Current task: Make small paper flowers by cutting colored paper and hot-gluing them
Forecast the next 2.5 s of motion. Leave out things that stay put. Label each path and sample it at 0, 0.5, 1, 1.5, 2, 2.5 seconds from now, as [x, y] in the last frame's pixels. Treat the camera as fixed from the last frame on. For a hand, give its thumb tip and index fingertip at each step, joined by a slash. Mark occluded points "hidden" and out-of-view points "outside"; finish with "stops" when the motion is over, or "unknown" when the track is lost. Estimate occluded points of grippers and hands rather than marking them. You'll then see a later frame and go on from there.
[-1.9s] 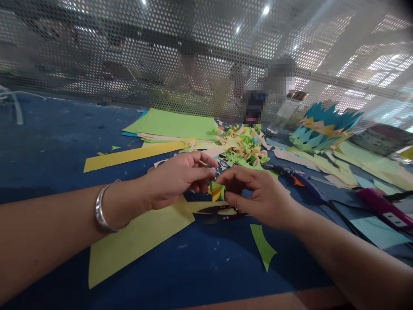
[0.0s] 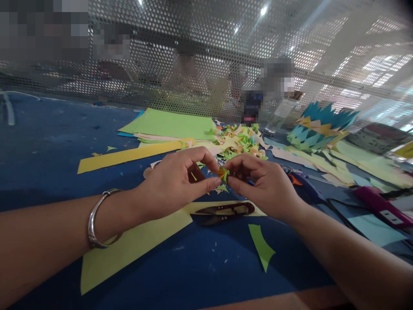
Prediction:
small green and yellow paper flower: [223, 174] [224, 174] [223, 176] [224, 175] [220, 181] [219, 181]
left hand: [222, 182]/[215, 175] [222, 180]/[216, 175] [220, 180]/[215, 176] [220, 178]/[216, 177] [213, 184]/[214, 182] [216, 185]/[212, 182]
right hand: [227, 179]/[225, 175] [229, 180]/[226, 175] [227, 181]/[225, 176] [227, 180]/[225, 176] [225, 184]/[221, 181] [226, 184]/[220, 183]

